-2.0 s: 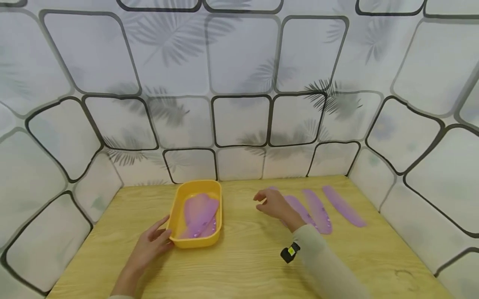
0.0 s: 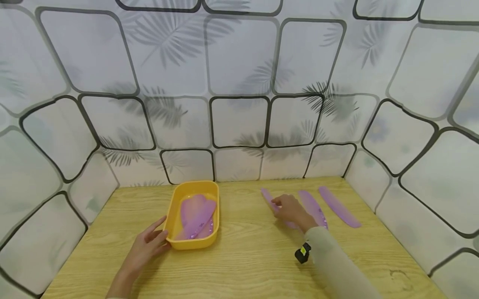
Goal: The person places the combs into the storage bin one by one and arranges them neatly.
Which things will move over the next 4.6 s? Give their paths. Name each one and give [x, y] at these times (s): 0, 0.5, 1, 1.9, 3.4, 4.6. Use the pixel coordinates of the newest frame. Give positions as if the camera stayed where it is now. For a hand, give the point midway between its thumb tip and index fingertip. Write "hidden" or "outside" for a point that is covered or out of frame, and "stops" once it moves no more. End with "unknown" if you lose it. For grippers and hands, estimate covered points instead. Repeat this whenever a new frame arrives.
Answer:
translucent purple comb: [275, 207] [279, 205] [277, 206] [270, 203] [250, 201] [227, 203]
right hand: [274, 208] [281, 203] [284, 205] [278, 200] [259, 197] [235, 199]

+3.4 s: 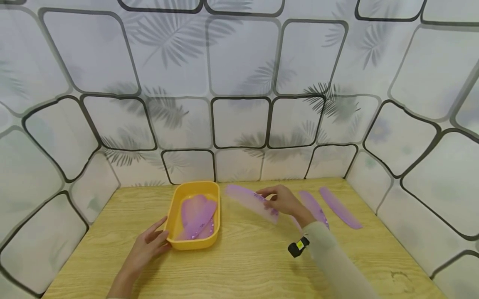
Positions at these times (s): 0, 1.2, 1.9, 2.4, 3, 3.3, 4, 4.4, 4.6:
translucent purple comb: [251, 202] [228, 204] [217, 205] [209, 206] [201, 207] [200, 208] [198, 212] [195, 215] [193, 217]
right hand: [260, 198] [236, 200] [225, 200] [217, 202] [209, 203] [206, 203] [203, 207] stops

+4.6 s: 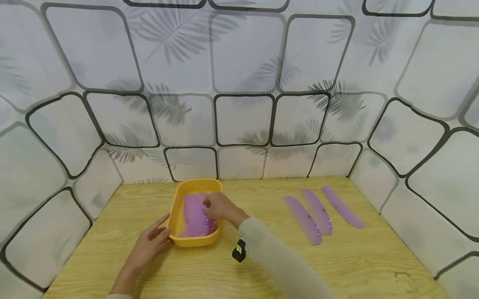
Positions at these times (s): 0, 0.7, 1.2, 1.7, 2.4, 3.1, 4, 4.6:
right hand: [204, 208] [236, 208] [271, 206] [289, 204] [298, 208] [305, 212] [306, 217] [302, 218]

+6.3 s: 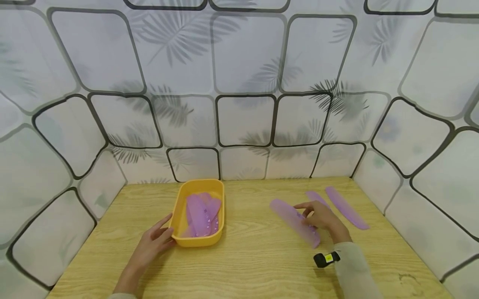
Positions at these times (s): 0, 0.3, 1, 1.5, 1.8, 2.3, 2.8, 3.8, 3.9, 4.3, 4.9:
translucent purple comb: [295, 222] [293, 221] [282, 218] [275, 216] [269, 215] [264, 212] [261, 212] [254, 208] [252, 208] [247, 208] [241, 207]
right hand: [297, 214] [295, 213] [284, 210] [277, 208] [272, 206] [266, 203] [264, 204] [257, 200] [255, 200] [251, 199] [244, 199]

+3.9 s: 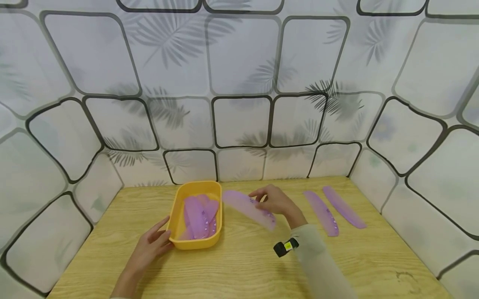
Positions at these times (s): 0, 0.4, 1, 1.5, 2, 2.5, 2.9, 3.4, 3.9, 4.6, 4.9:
translucent purple comb: [249, 208] [245, 209] [238, 208] [233, 210] [228, 209] [224, 210] [222, 209] [218, 209] [211, 209] [202, 210] [200, 212]
right hand: [252, 201] [248, 200] [241, 200] [236, 202] [232, 201] [229, 202] [226, 201] [222, 201] [215, 202] [205, 203] [203, 205]

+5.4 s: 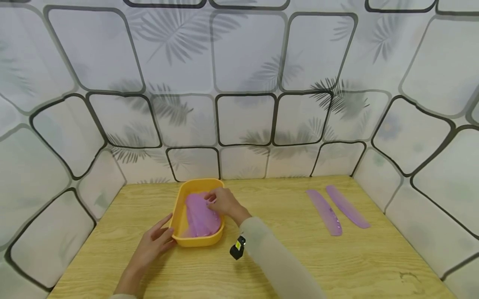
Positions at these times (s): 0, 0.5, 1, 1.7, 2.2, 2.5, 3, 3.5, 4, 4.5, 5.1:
right hand: [207, 203] [204, 203] [209, 203] [228, 207] [254, 209] [270, 210] [294, 208] [306, 206] [316, 206] [322, 208] [326, 208]

